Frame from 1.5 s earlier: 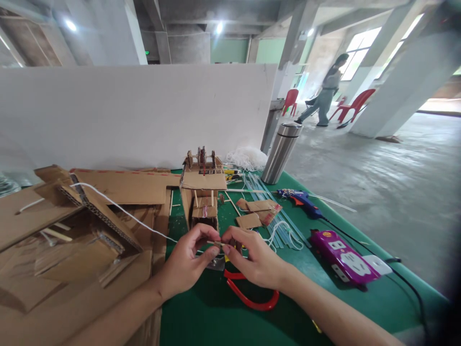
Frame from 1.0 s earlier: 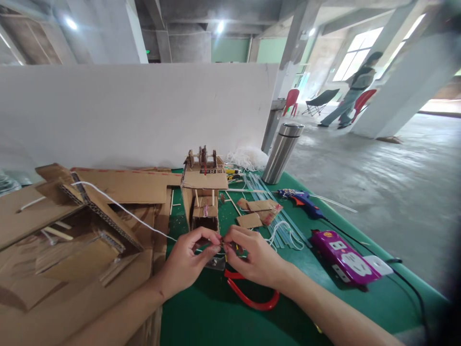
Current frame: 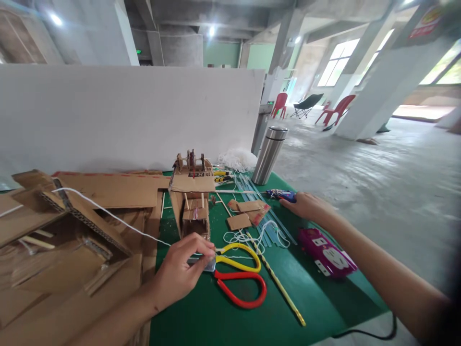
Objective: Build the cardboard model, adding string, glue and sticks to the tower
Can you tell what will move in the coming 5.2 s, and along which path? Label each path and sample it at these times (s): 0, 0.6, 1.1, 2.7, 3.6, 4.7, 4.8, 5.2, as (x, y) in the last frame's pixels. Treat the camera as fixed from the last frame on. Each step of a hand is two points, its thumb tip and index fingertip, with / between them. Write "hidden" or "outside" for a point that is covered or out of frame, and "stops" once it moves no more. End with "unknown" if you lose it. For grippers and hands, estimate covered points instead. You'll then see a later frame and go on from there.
blue hot glue gun: (285, 196) (301, 186) (258, 226) (258, 226) hidden (285, 200) stops
right hand: (280, 198)/(292, 202) (294, 202)/(301, 200) (258, 243)/(262, 234) (262, 241)/(263, 234) unknown

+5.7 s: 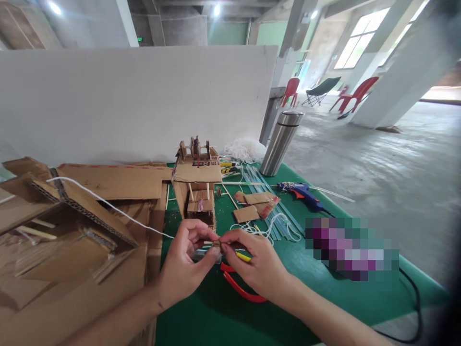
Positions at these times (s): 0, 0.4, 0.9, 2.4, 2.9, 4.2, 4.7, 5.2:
left hand: (215, 247)/(208, 232) (219, 249)/(210, 232) (220, 252)/(212, 235) (221, 253)/(216, 242) (221, 255)/(216, 244) (223, 254)/(216, 243) (222, 253)/(216, 242) (219, 251)/(215, 243)
right hand: (225, 246)/(219, 247) (227, 248)/(218, 249) (228, 252)/(218, 255) (229, 255)/(221, 255) (229, 256)/(218, 255) (231, 254)/(222, 255) stops

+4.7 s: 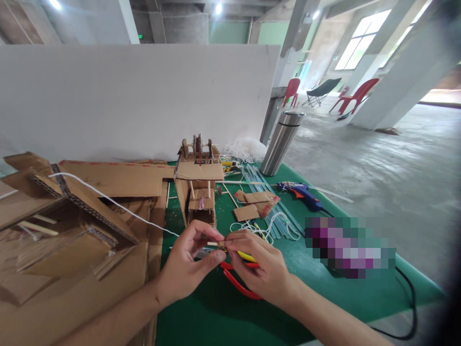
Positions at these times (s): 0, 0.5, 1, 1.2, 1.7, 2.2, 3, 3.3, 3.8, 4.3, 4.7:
short wooden stick with cardboard wrap: (220, 244) (221, 243) (221, 244) (221, 243) (220, 246) (219, 246) (222, 255) stops
left hand: (223, 251)/(217, 239) (220, 249)/(216, 241) (217, 248)/(216, 241) (218, 249)/(215, 241) (217, 251)/(211, 243) (216, 251)/(211, 245) (217, 260)/(217, 261) (217, 260)/(217, 261) (216, 259)/(215, 262) stops
right hand: (232, 251)/(223, 252) (232, 251)/(225, 253) (232, 251)/(225, 251) (232, 252)/(225, 252) (230, 254)/(221, 253) (229, 256)/(223, 244) (233, 259)/(222, 255) (233, 261)/(223, 261) (228, 262)/(222, 255) stops

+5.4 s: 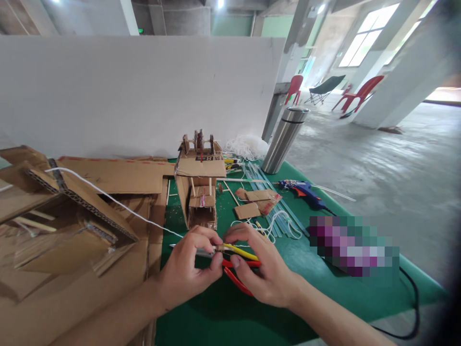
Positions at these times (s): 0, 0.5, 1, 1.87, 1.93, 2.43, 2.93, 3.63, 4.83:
right hand: (233, 256)/(225, 246) (236, 248)/(232, 253) (243, 240)/(240, 253) (247, 243)/(253, 258) (242, 244)/(251, 261) (312, 223)/(314, 225) (364, 206)/(366, 210) (241, 232)/(232, 226) (230, 231)/(233, 244)

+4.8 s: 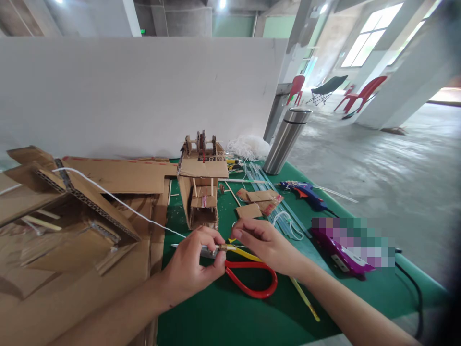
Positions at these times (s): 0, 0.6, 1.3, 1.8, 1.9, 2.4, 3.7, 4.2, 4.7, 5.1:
right hand: (232, 231)/(235, 245) (244, 250)/(236, 271) (228, 248)/(227, 248) (235, 251)/(236, 254) (237, 256)/(241, 257) (259, 265)/(274, 287) unknown

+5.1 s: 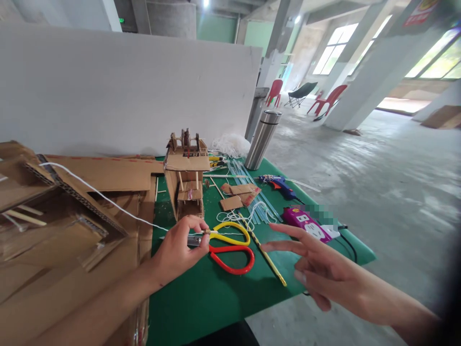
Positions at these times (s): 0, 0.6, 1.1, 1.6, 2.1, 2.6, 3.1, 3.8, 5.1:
short wooden stick with cardboard wrap: (207, 232) (207, 232) (207, 233) (205, 230) (221, 250) (214, 242) (207, 233) (206, 232) (205, 231)
left hand: (203, 235)/(199, 234) (203, 235)/(198, 235) (203, 235)/(199, 235) (201, 234)/(203, 224) (218, 252)/(215, 238) (215, 240)/(203, 230) (208, 230)/(198, 224) (208, 229)/(197, 224) (205, 227)/(194, 223)
right hand: (291, 267)/(270, 226) (285, 255)/(271, 215) (287, 262)/(268, 217) (246, 266)/(217, 264) (219, 276)/(214, 272) (212, 281)/(206, 274) (218, 263)/(211, 262) (265, 234)/(248, 238) (209, 259)/(214, 264)

